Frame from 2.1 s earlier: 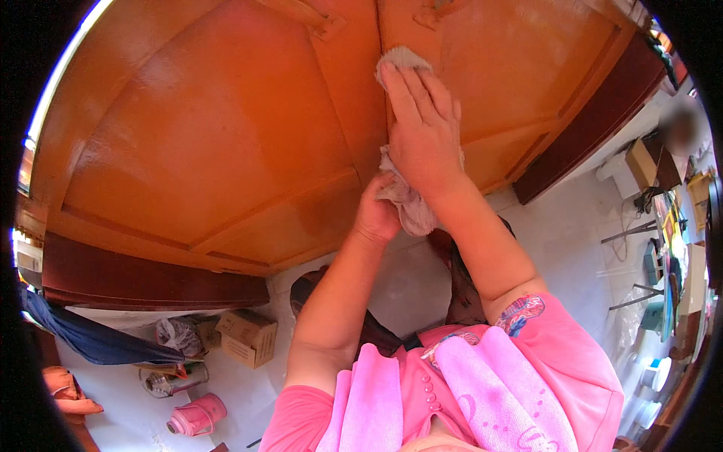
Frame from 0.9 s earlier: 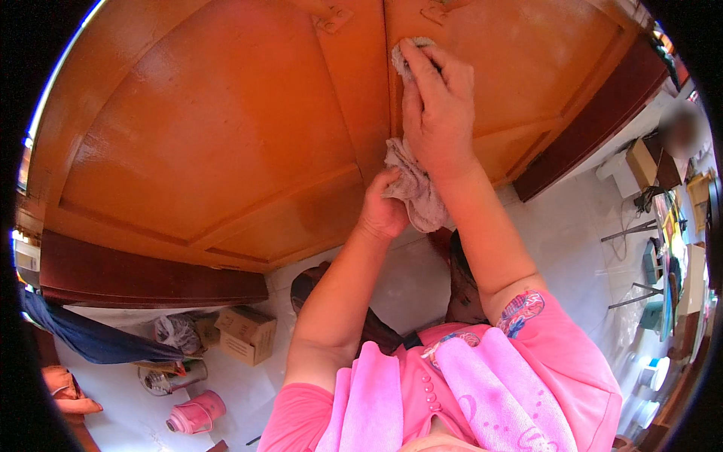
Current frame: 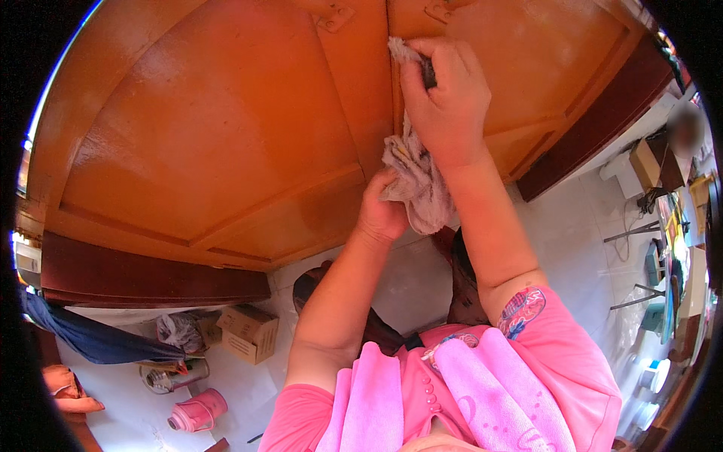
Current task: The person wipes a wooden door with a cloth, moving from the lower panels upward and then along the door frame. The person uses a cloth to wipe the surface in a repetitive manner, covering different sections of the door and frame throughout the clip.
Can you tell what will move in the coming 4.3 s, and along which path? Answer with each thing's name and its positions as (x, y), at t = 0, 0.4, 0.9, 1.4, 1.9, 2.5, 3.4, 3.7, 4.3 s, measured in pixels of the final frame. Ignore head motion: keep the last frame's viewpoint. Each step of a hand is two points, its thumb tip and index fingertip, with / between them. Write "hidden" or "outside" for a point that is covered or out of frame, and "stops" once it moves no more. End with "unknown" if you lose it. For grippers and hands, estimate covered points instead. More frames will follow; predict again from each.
grey cleaning cloth: (416, 169) (422, 170) (427, 169) (428, 167) (423, 181) (422, 201) (415, 74) (395, 108) (331, 8)
left hand: (390, 166)/(412, 145) (398, 170)/(420, 151) (402, 170)/(422, 151) (404, 171)/(425, 152) (409, 169)/(428, 156) (406, 167)/(426, 162) (418, 93)/(417, 56) (401, 120)/(409, 93) outside
right hand: (412, 55)/(416, 48) (415, 65)/(428, 61) (416, 55)/(431, 53) (419, 54)/(434, 51) (412, 86)/(426, 80) (416, 153)/(422, 144) (427, 173)/(427, 115) (425, 158)/(421, 127) (423, 140)/(413, 121)

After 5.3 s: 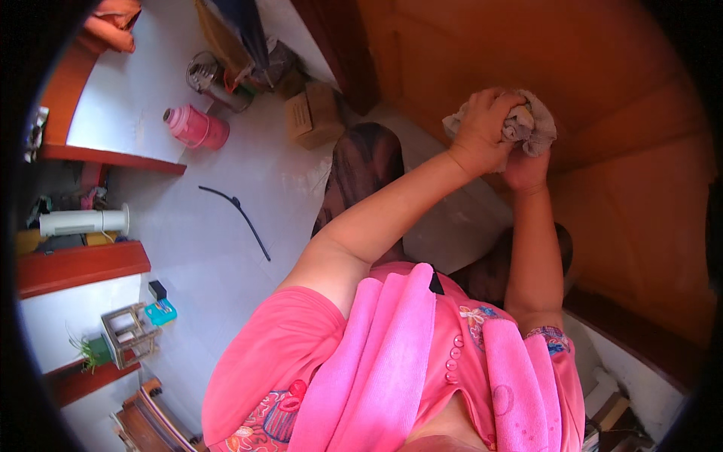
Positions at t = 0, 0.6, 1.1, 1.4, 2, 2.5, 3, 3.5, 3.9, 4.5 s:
grey cleaning cloth: (514, 124) (467, 158) (443, 78) (402, 90) (391, 72) (389, 72) (404, 70) (401, 72) (391, 41) outside
folded navy umbrella: (246, 25) (246, 25) (246, 25) (246, 25) (246, 25) outside outside outside outside outside
left hand: (510, 134)/(519, 101) (461, 167)/(468, 121) (371, 135)/(375, 124) (348, 122)/(355, 112) unknown
right hand: (538, 115)/(515, 97) (492, 139)/(473, 124) (482, 68)/(451, 49) (438, 66)/(411, 58) (427, 55)/(403, 46) (434, 55)/(398, 45) (441, 51)/(409, 44) (444, 55)/(409, 45) (424, 9)/(396, 4) unknown

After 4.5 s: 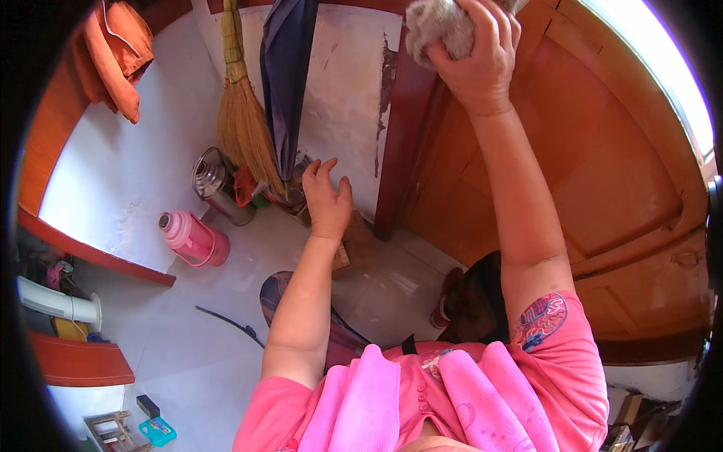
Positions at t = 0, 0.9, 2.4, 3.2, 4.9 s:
grey cleaning cloth: (446, 27) (447, 66) (412, 101) (398, 205) (423, 193)
left hand: (343, 181)/(334, 161) (337, 180)/(329, 162) (330, 181)/(320, 165) (320, 186)/(312, 171) (322, 196)/(316, 182)
right hand: (445, 28)/outside (429, 94)/(446, 54) (434, 78)/(460, 37) (398, 209)/(414, 187) (435, 183)/(441, 172)

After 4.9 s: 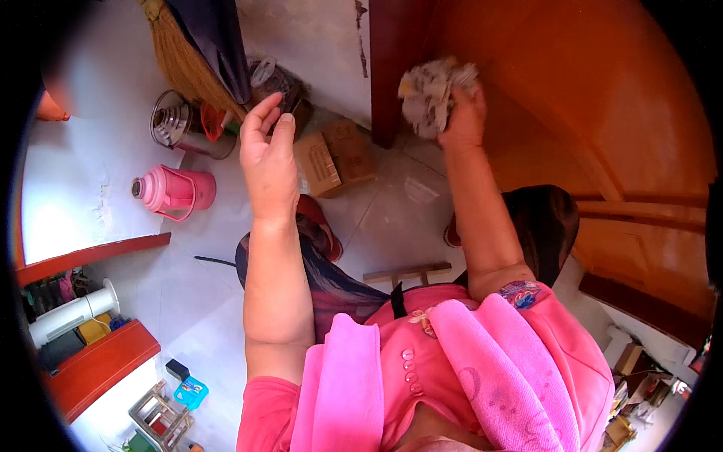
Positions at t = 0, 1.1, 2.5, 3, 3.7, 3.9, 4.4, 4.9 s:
grey cleaning cloth: (435, 94) (393, 156) outside hidden hidden outside outside (405, 104)
left hand: (287, 114)/(279, 96) (338, 121)/(335, 96) (335, 105)/(327, 88) (332, 101)/(325, 84) (332, 100)/(325, 83) (332, 99)/(325, 82) (314, 96)/(304, 80) (293, 107)/(283, 91)
right hand: (452, 82)/(458, 68) (402, 135)/(397, 135) outside unknown

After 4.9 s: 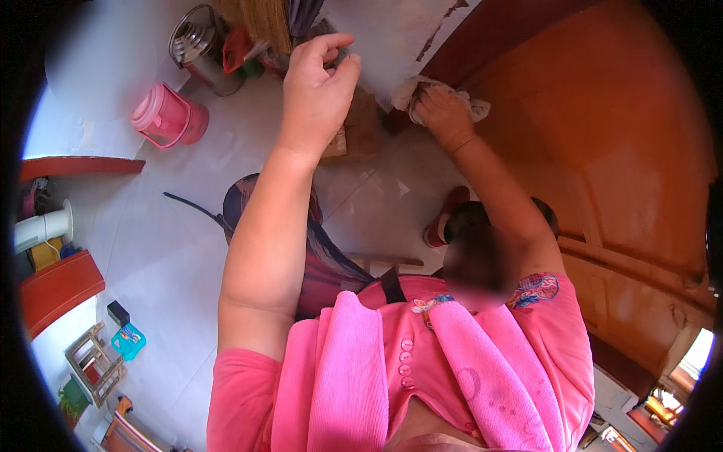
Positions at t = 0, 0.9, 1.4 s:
grey cleaning cloth: (435, 99) (418, 127) (489, 50)
left hand: (355, 58)/(348, 39) (316, 54)/(312, 36) (336, 49)/(331, 37)
right hand: (427, 110)/(419, 100) (401, 140)/(398, 132) (481, 71)/(472, 48)

